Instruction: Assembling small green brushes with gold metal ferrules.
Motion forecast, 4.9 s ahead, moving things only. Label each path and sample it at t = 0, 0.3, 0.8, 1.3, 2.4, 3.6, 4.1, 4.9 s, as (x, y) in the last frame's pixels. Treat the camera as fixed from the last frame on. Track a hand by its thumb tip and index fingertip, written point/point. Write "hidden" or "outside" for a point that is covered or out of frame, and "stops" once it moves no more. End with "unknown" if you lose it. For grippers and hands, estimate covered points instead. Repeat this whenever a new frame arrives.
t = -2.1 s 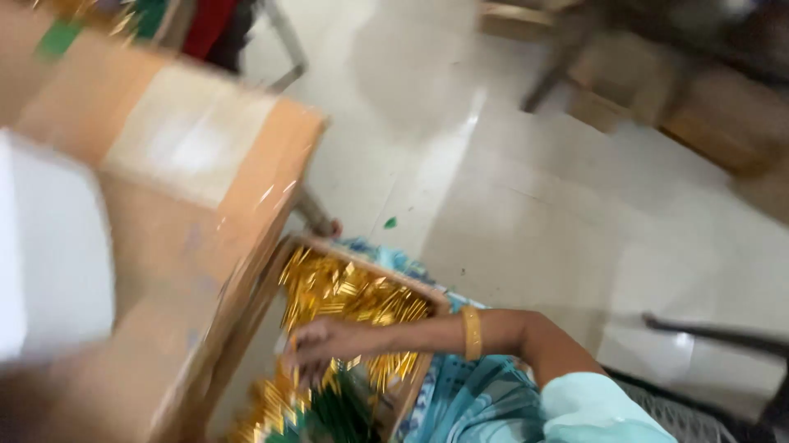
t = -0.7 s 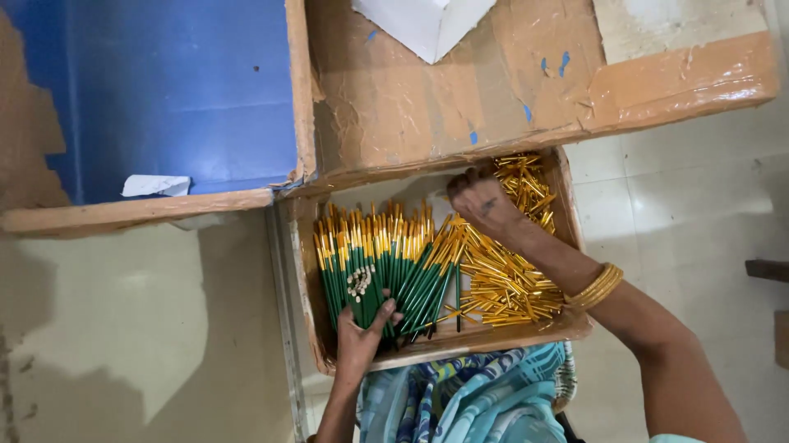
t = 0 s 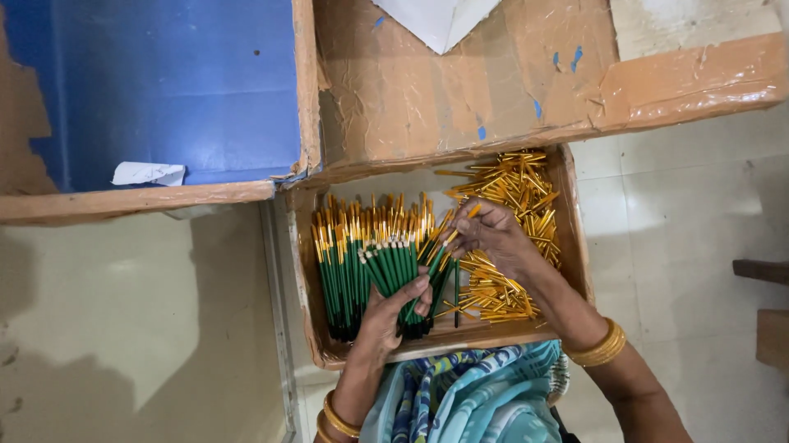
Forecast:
bundle of green brush handles: (397, 281) (400, 284) (400, 281) (366, 294) (374, 284) hidden hidden (352, 286)
left hand: (424, 281)/(425, 270) (429, 281)/(428, 271) (428, 283)/(430, 277) (388, 299)/(386, 289) (397, 287)/(390, 280) unknown
right hand: (463, 220)/(460, 225) (466, 219)/(461, 227) (461, 237)/(460, 239) (444, 187)/(453, 189) (476, 183)/(478, 179) (481, 218)/(466, 218) (486, 202)/(495, 190) (462, 196)/(450, 175)

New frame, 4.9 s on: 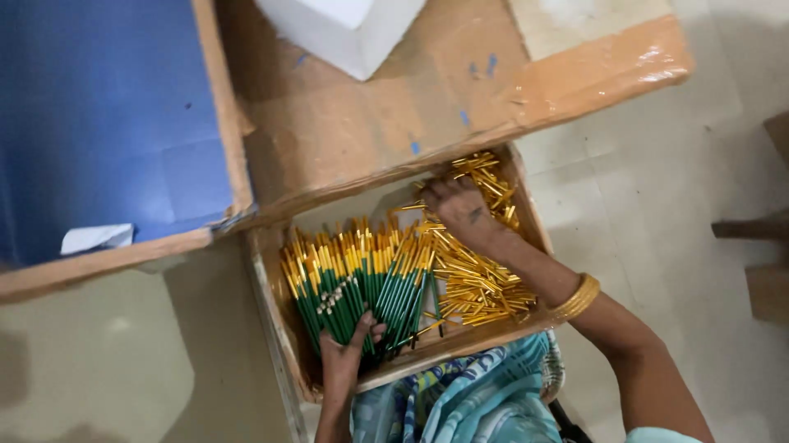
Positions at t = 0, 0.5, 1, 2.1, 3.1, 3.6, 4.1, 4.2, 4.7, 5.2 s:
bundle of green brush handles: (344, 316) (345, 317) (346, 312) (366, 321) (354, 327) (356, 316) (368, 317) (379, 321) (344, 318) (364, 304)
gold ferrule with bristles: hidden (402, 213) (394, 219) (414, 263) hidden hidden hidden hidden hidden hidden
gold ferrule with bristles: hidden hidden hidden hidden hidden (410, 242) (410, 257) (410, 263) hidden hidden
left hand: (366, 314)/(365, 307) (371, 314)/(373, 311) (373, 310)/(375, 296) (390, 322)/(396, 310) (372, 324)/(364, 318) (379, 317)/(383, 300) (396, 312)/(394, 303) (392, 318)/(386, 310) (363, 319)/(368, 316) (389, 303)/(393, 294)
right hand: (438, 212)/(423, 194) (436, 226)/(429, 218) (409, 226)/(394, 217) (411, 266)/(411, 263) (433, 207)/(438, 211) (410, 242)/(406, 244) (405, 264)/(405, 266) (406, 266)/(405, 271) (438, 195)/(433, 195) (414, 239)/(415, 242)

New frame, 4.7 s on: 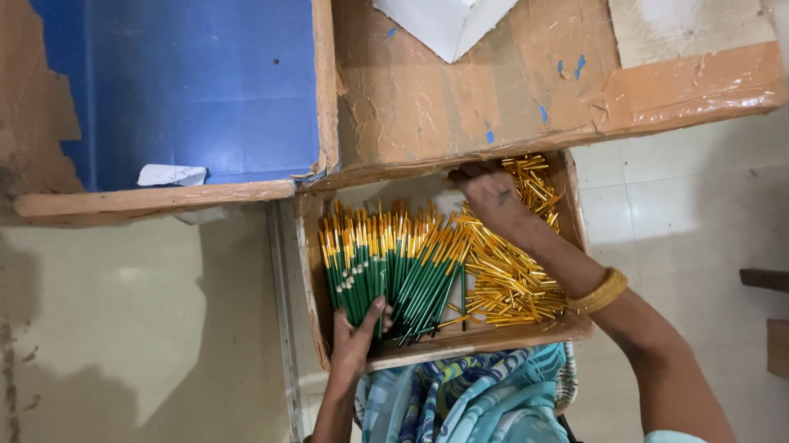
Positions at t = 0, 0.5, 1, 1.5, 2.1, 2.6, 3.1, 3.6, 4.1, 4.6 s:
bundle of green brush handles: (361, 295) (388, 283) (388, 298) (371, 286) (390, 282) (417, 298) (373, 298) (396, 289) (401, 290) (405, 289)
gold ferrule with bristles: hidden hidden hidden hidden (457, 226) (452, 253) hidden hidden hidden hidden
gold ferrule with bristles: hidden hidden hidden hidden hidden hidden hidden (479, 221) (469, 241) (460, 253)
left hand: (382, 299)/(384, 297) (415, 286)/(418, 278) (398, 303)/(392, 293) (398, 291)/(393, 276) (417, 284)/(423, 272) (424, 307)/(422, 295) (394, 304)/(396, 298) (421, 294)/(423, 282) (430, 295)/(432, 285) (434, 294)/(436, 290)
right hand: (470, 191)/(465, 189) (452, 226)/(452, 229) (470, 208)/(458, 196) (463, 188)/(478, 198) (461, 219)/(457, 222) (451, 247)/(451, 252) (465, 190)/(468, 180) (467, 234)/(467, 231) (468, 240)/(463, 242) (456, 253)/(453, 258)

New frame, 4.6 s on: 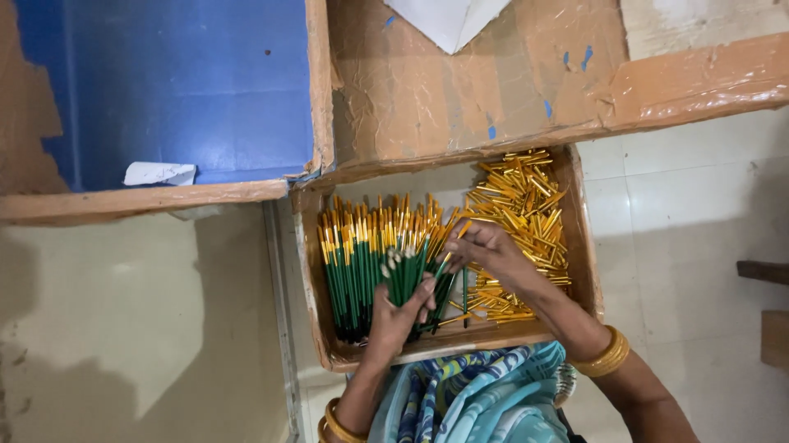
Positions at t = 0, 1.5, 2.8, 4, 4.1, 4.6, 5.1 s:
bundle of green brush handles: (401, 278) (386, 274) (388, 274) (363, 286) (362, 289) (391, 280) (393, 280)
left hand: (430, 284)/(432, 279) (412, 279)/(419, 267) (413, 282)/(420, 269) (385, 290)/(384, 285) (385, 291)/(380, 277) (412, 286)/(420, 271) (422, 287)/(428, 276)
right hand: (452, 242)/(449, 247) (459, 213)/(455, 217) (463, 214)/(458, 217) (482, 175)/(484, 165) (479, 172)/(484, 165) (456, 220)/(448, 223) (456, 231)/(455, 235)

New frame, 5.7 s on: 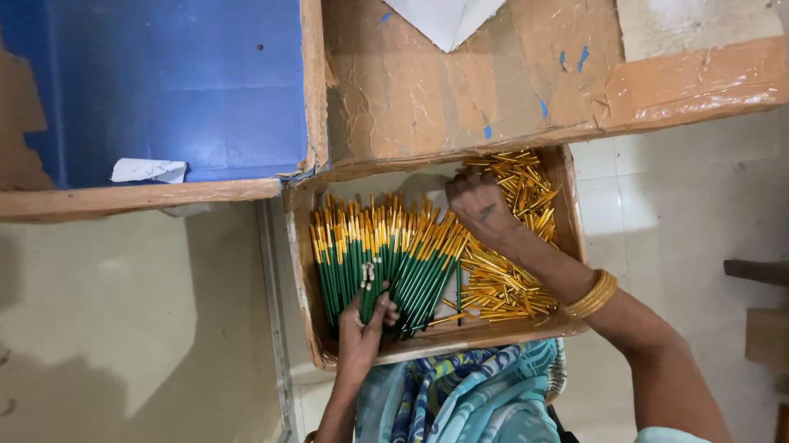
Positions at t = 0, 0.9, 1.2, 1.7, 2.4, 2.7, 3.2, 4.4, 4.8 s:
bundle of green brush handles: (370, 292) (394, 282) (393, 280) (380, 294) (393, 280) (413, 295) (373, 286) (374, 290) (387, 283)
left hand: (386, 297)/(387, 283) (418, 287)/(425, 274) (425, 287)/(428, 275) (396, 297)/(388, 288) (419, 287)/(425, 272) (413, 304)/(410, 278) (395, 294)/(397, 282) (391, 297)/(391, 285) (413, 287)/(417, 271)
right hand: (460, 199)/(463, 201) (467, 228)/(462, 229) (454, 241)/(453, 241) (469, 194)/(463, 180) (457, 229)/(452, 233) (447, 242)/(445, 246) (459, 192)/(461, 185) (464, 195)/(463, 180) (456, 219)/(451, 219)

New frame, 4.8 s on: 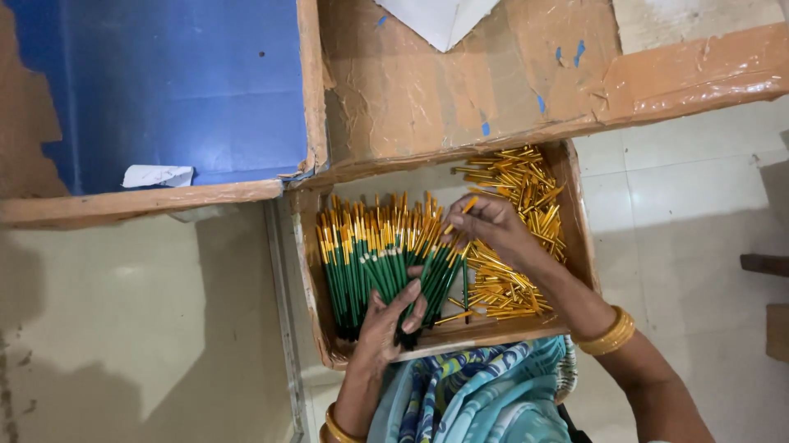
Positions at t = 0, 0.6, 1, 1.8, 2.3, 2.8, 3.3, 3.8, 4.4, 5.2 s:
bundle of green brush handles: (390, 283) (419, 291) (369, 298) (400, 279) (406, 284) (372, 290) (398, 280) (401, 289) (379, 286) (405, 285)
gold ferrule with bristles: (460, 217) (451, 241) hidden hidden hidden hidden hidden hidden hidden hidden
gold ferrule with bristles: hidden hidden hidden hidden hidden hidden (462, 223) (442, 237) hidden hidden
gold ferrule with bristles: hidden hidden hidden hidden hidden hidden hidden hidden (450, 208) (450, 242)
left hand: (415, 286)/(419, 271) (426, 294)/(427, 274) (388, 301)/(390, 286) (422, 287)/(426, 269) (409, 290)/(413, 277) (390, 293)/(395, 284) (421, 286)/(428, 271) (410, 292)/(412, 275) (395, 293)/(396, 275) (424, 293)/(428, 279)
right hand: (457, 218)/(452, 219) (446, 242)/(446, 247) (475, 188)/(467, 182) (458, 223)/(453, 228) (446, 233)/(444, 234) (477, 178)/(472, 158) (461, 225)/(456, 226) (444, 235)/(441, 237) (450, 208)/(448, 212) (449, 237)/(448, 241)

